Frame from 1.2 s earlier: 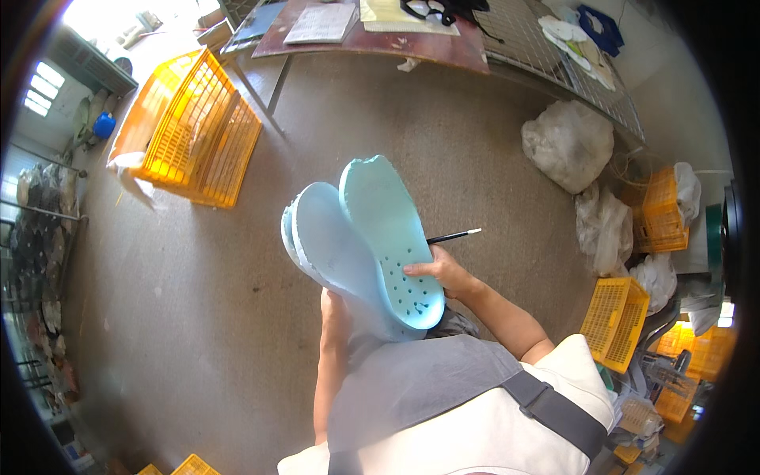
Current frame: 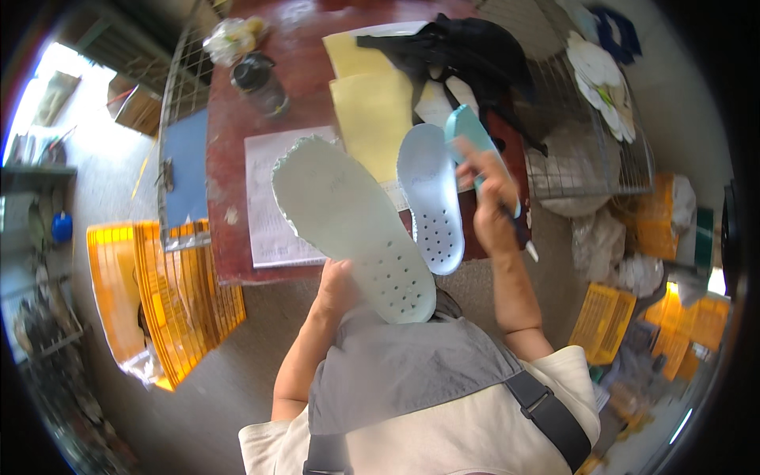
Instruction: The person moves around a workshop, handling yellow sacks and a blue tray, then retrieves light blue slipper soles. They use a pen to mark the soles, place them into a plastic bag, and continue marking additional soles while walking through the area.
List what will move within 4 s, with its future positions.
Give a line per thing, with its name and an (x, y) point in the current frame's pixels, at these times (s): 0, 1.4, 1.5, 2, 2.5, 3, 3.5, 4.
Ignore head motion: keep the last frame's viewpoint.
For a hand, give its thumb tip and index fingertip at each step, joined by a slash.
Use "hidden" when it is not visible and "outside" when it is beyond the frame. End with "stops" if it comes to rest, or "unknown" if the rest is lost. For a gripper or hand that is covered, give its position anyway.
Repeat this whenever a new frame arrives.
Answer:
turquoise slipper sole: (475, 148) (476, 175) stops
pale grey-green slipper sole: (354, 226) (320, 235) (321, 235) (354, 206) (348, 192) (351, 199) stops
black pen with white end: (519, 230) (376, 281) (377, 281) (431, 294) (422, 278) (389, 179) (386, 180) (411, 218)
left hand: (343, 259)/(369, 234) (307, 289)/(330, 265) (308, 291)/(332, 265) (338, 218)/(348, 210) (342, 219)/(323, 192) (347, 230)/(328, 199) stops
right hand: (476, 174)/(466, 144) (340, 209)/(354, 223) (343, 210)/(356, 225) (416, 248)/(427, 258) (408, 256)/(414, 253) (372, 160)/(380, 172) (371, 164)/(379, 174) (398, 196)/(403, 205)

